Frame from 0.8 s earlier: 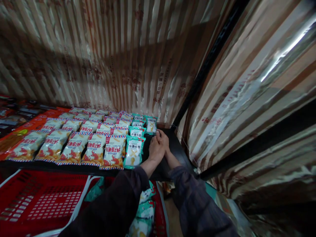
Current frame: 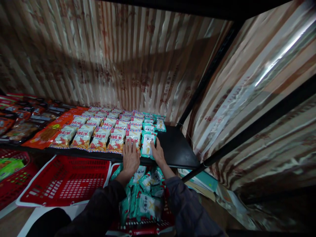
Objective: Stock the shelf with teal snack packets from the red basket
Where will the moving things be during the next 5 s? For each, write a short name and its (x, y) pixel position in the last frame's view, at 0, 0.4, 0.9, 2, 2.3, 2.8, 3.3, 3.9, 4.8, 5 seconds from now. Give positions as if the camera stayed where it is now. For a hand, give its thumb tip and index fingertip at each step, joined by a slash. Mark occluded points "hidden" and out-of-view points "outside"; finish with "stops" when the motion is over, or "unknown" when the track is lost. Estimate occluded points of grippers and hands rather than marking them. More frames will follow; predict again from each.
left hand: (137, 151)/(135, 140) (134, 150)/(133, 139) (136, 134)/(135, 126) (131, 117)/(130, 116) (131, 117)/(129, 117) (134, 116)/(132, 114) (134, 116)/(132, 114) (134, 117)/(133, 114) (132, 119)/(130, 118) (131, 121)/(129, 119)
right hand: (152, 141)/(155, 136) (145, 143)/(151, 134) (136, 123)/(138, 119) (139, 117)/(140, 115) (138, 118)/(140, 117) (140, 117)/(142, 115) (139, 116)/(140, 116) (139, 117)/(139, 117) (136, 120)/(137, 118) (135, 123)/(136, 121)

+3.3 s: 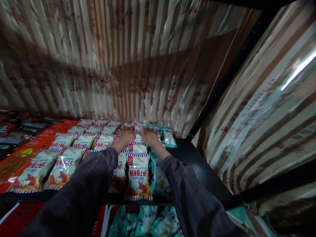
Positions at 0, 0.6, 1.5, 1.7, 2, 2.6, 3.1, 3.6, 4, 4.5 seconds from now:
left hand: (135, 131)/(132, 127) (135, 131)/(133, 127) (132, 135)/(130, 133) (132, 139)/(129, 135) (130, 143)/(128, 140) (135, 176)/(142, 167) outside outside outside outside
right hand: (141, 131)/(142, 129) (142, 132)/(141, 130) (139, 138)/(140, 133) (138, 142)/(138, 137) (135, 146)/(135, 141) (138, 180)/(132, 173) outside outside outside/(174, 231) outside/(172, 230)

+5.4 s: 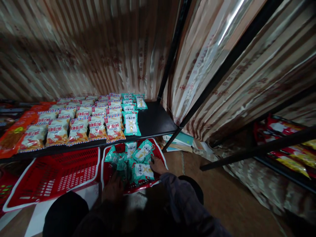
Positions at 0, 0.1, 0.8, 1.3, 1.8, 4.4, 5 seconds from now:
teal snack packet: (143, 151) (143, 151) (142, 152) (142, 149) (140, 152) (129, 160) (121, 152)
left hand: (120, 182)/(122, 178) (120, 182)/(122, 179) (118, 178)/(122, 174) (136, 158)/(137, 152) (135, 153)/(132, 150) (127, 156)/(127, 158) (118, 151)/(120, 150)
right hand: (150, 163)/(149, 158) (151, 163)/(149, 159) (150, 155)/(151, 150) (148, 149)/(148, 147) (146, 146)/(147, 149) (135, 154)/(137, 154) (133, 164)/(134, 157)

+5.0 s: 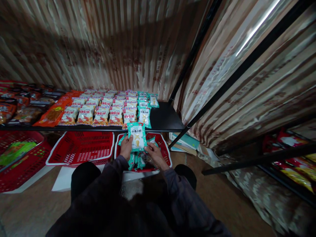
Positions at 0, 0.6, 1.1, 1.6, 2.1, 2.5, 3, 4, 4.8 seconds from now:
teal snack packet: (137, 136) (144, 134) (142, 142) (141, 144) (143, 142) (144, 141) (147, 142) (143, 140) (141, 149)
left hand: (134, 135)/(134, 136) (142, 146)/(141, 142) (135, 127)/(131, 123) (139, 128)/(136, 131) (138, 128)/(137, 128) (136, 129)/(136, 129) (136, 132)/(135, 129) (131, 130)/(129, 129) (136, 132)/(135, 132)
right hand: (145, 147)/(145, 144) (151, 144)/(151, 141) (152, 150)/(152, 144) (153, 150)/(153, 148) (155, 149)/(156, 149) (155, 153)/(154, 152) (153, 159)/(148, 155) (154, 153)/(157, 150) (154, 153)/(153, 151)

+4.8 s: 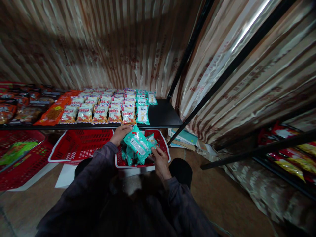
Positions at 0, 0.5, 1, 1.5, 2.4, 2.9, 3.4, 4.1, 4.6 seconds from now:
teal snack packet: (139, 144) (139, 145) (139, 143) (142, 139) (140, 147) (140, 148) (143, 140) (145, 144) (147, 141)
left hand: (135, 128)/(133, 128) (137, 128)/(133, 129) (136, 128)/(133, 128) (133, 130)/(133, 129) (134, 133)/(132, 133) (131, 137)/(133, 136) (131, 137)/(131, 135) (135, 136)/(132, 137) (139, 139)/(137, 140)
right hand: (152, 148)/(151, 146) (153, 148)/(152, 148) (154, 146)/(153, 145) (155, 149)/(153, 145) (155, 148)/(154, 147) (156, 149)/(154, 145) (153, 150)/(151, 153) (150, 151)/(149, 151) (155, 147)/(152, 148)

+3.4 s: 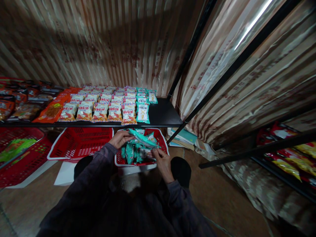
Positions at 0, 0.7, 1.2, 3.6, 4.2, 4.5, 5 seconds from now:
teal snack packet: (143, 139) (145, 143) (148, 140) (156, 100) (156, 99) stops
left hand: (131, 135)/(131, 133) (135, 134)/(132, 135) (139, 137)/(137, 139) unknown
right hand: (153, 149)/(151, 152) (150, 150)/(149, 150) (155, 145)/(152, 147) (162, 104)/(160, 105) (160, 105)/(160, 103) stops

